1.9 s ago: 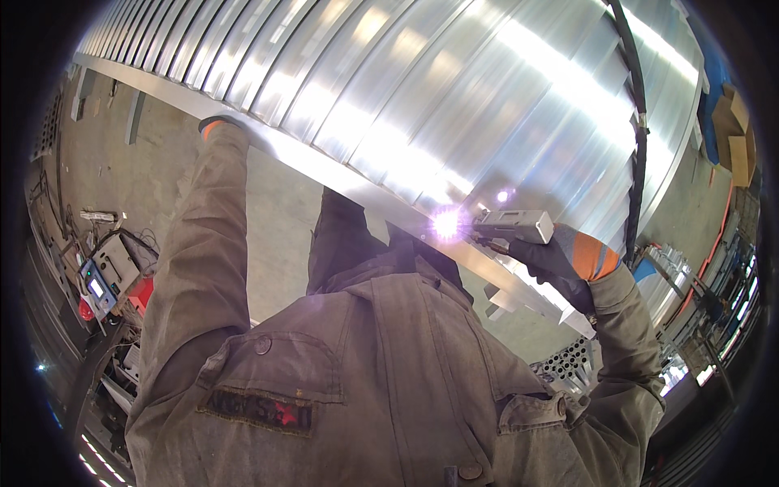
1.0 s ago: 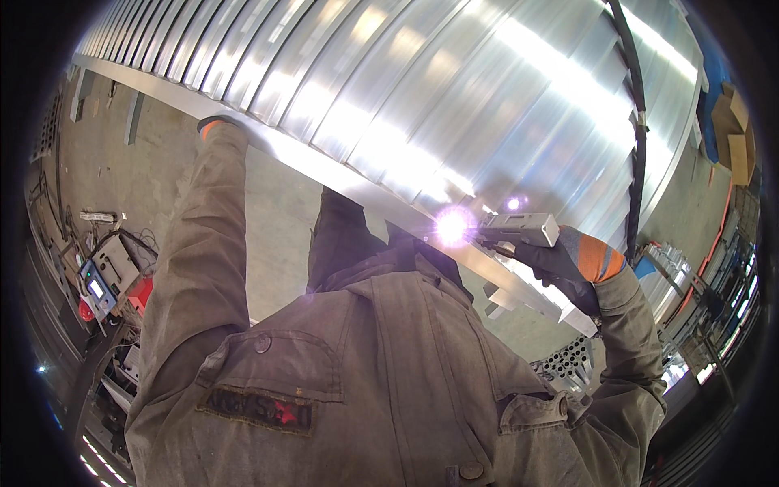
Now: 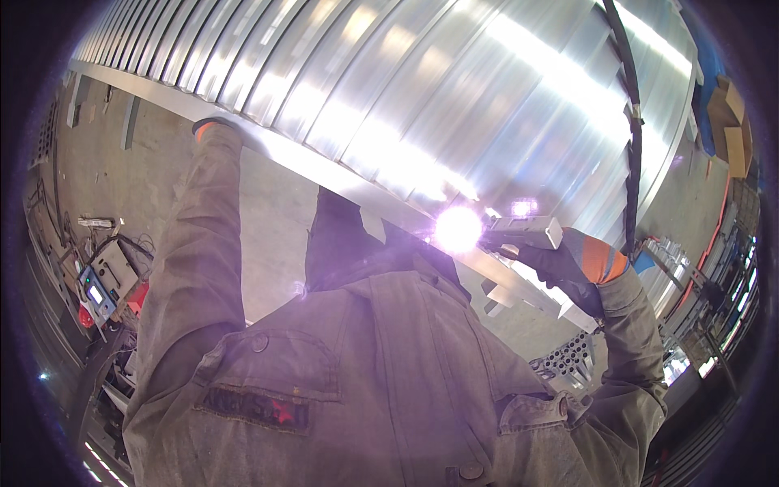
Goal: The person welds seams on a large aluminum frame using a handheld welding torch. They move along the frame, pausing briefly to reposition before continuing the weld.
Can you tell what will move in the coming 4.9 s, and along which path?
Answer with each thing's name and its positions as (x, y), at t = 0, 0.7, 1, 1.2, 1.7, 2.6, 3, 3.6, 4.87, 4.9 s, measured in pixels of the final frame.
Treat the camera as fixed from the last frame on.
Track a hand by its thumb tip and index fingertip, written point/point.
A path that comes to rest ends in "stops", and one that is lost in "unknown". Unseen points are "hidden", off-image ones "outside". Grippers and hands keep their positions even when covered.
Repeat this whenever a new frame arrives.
handheld laser welding torch: (527, 231) (542, 262) (529, 303) (511, 316) (558, 315) (530, 224) (513, 217) (510, 214) (518, 217) (518, 217)
left hand: (226, 129)/(219, 126) (234, 121)/(225, 116) (225, 104)/(243, 101) (249, 129)/(273, 124) (305, 131)/(313, 126) (304, 158)/(300, 156) (310, 161)/(307, 160) (307, 165)/(301, 167) stops
right hand: (521, 256)/(509, 239) (538, 288)/(536, 269) (522, 331)/(533, 301) (510, 340)/(524, 307) (555, 336)/(569, 308) (534, 250)/(528, 250) (515, 237)/(512, 238) (513, 233)/(510, 234) (520, 236)/(518, 238) (520, 237)/(518, 238)

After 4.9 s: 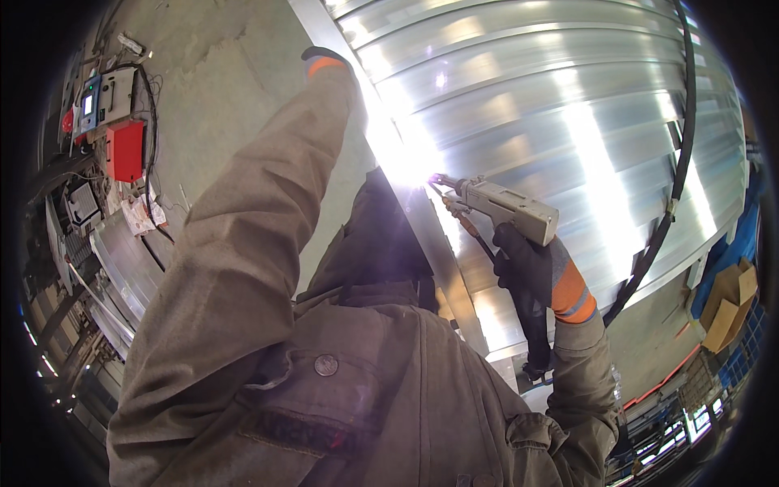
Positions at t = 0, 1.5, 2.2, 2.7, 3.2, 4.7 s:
handheld laser welding torch: (509, 209) (518, 231) (519, 246) (512, 240) (514, 240) (519, 253)
right hand: (500, 230)/(495, 236) (507, 250)/(506, 259) (510, 279)/(501, 269) (502, 272)/(492, 263) (499, 271)/(498, 267) (506, 281)/(505, 278)

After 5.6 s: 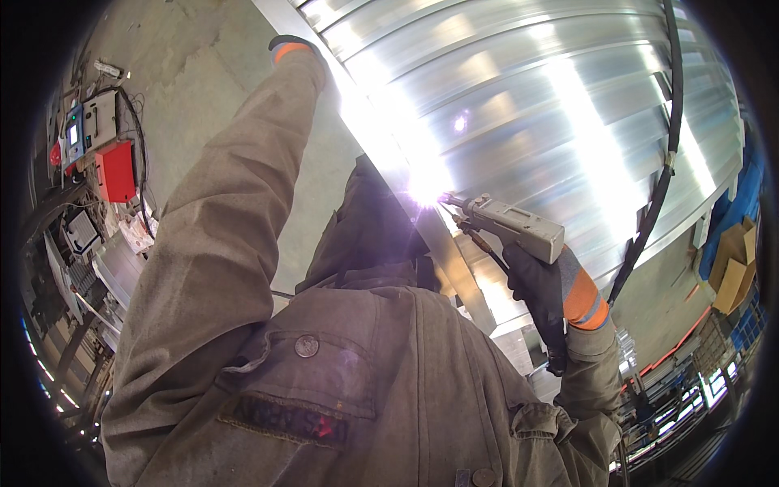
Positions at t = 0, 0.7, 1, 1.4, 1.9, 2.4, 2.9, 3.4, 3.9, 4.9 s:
handheld laser welding torch: (517, 226) (530, 247) (522, 242) (516, 240) (518, 237) (516, 237) (520, 241) (522, 246) (524, 251) (528, 261)
right hand: (504, 264)/(503, 251) (523, 273)/(514, 266) (513, 279)/(506, 262) (511, 276)/(498, 256) (511, 262)/(503, 247) (507, 261)/(502, 250) (511, 269)/(505, 252) (514, 266)/(506, 249) (516, 274)/(509, 259) (521, 284)/(515, 270)

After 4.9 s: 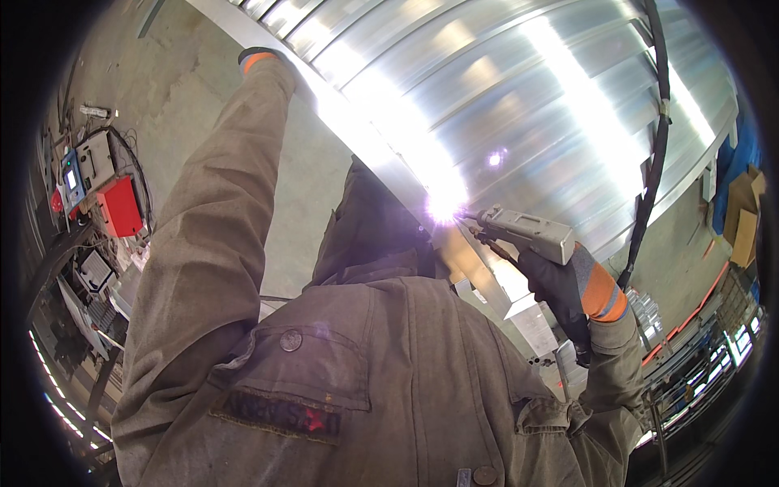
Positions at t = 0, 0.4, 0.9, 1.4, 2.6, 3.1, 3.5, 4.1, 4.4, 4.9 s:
handheld laser welding torch: (529, 231) (531, 237) (543, 249) (529, 243) (529, 244) (533, 248) (535, 253) (538, 258) stops
right hand: (525, 256)/(518, 243) (524, 263)/(517, 247) (538, 275)/(530, 258) (526, 269)/(520, 254) (524, 265)/(517, 246) (528, 269)/(521, 249) (530, 272)/(524, 251) (533, 280)/(528, 261) (534, 281)/(530, 269) (538, 286)/(533, 270)

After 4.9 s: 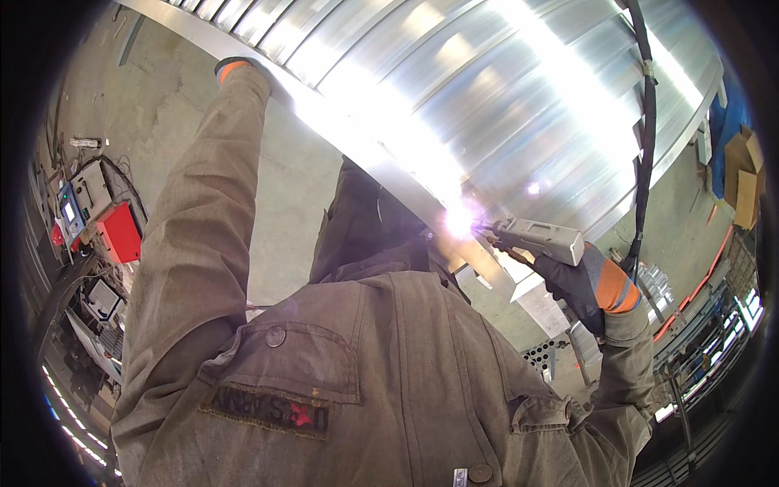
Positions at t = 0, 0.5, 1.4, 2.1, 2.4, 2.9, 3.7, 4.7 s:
handheld laser welding torch: (540, 239) (544, 242) (525, 208) (526, 209) (528, 212) (558, 228) (387, 291) (381, 303)
left hand: (245, 77)/(241, 74) (247, 75)/(243, 73) (255, 74)/(250, 72) (251, 74)/(248, 72) (251, 73)/(248, 70) (263, 65)/(255, 65) (375, 295)/(392, 293) (387, 303)/(401, 298)
right hand: (540, 262)/(533, 247) (540, 265)/(537, 247) (520, 234)/(515, 215) (521, 234)/(515, 218) (522, 236)/(516, 216) (547, 259)/(549, 251) (411, 304)/(405, 279) (485, 136)/(513, 97)

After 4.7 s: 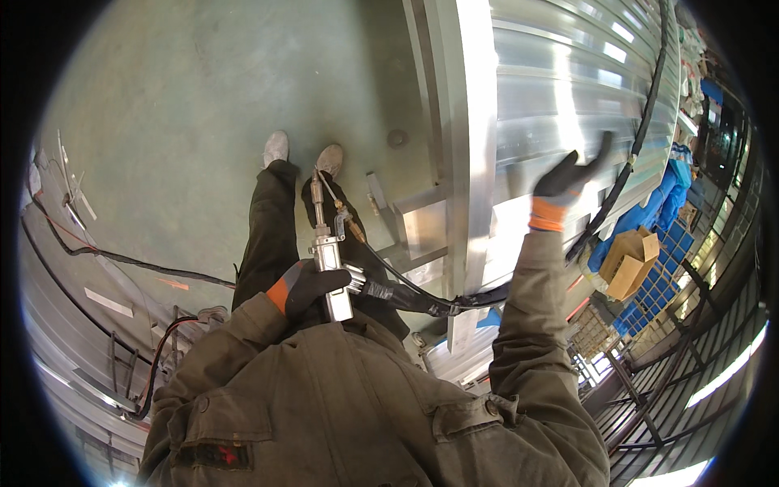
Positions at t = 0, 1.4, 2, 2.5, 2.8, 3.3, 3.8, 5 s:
handheld laser welding torch: (331, 275) (445, 278) (575, 274) (600, 296) (590, 291) (588, 233) (566, 219) (560, 213)
left hand: (348, 277)/(356, 274) (463, 264)/(452, 271) (546, 295)/(549, 278) (521, 310)/(528, 292) (530, 334)/(538, 324) (552, 316)/(548, 310) (553, 305)/(543, 303) (554, 300)/(542, 300)
right hand: (576, 140)/(610, 131) (444, 298)/(460, 268) (551, 307)/(581, 293) (579, 324)/(597, 309) (574, 322)/(581, 300) (588, 258)/(568, 255) (567, 246)/(553, 239) (557, 244)/(546, 232)

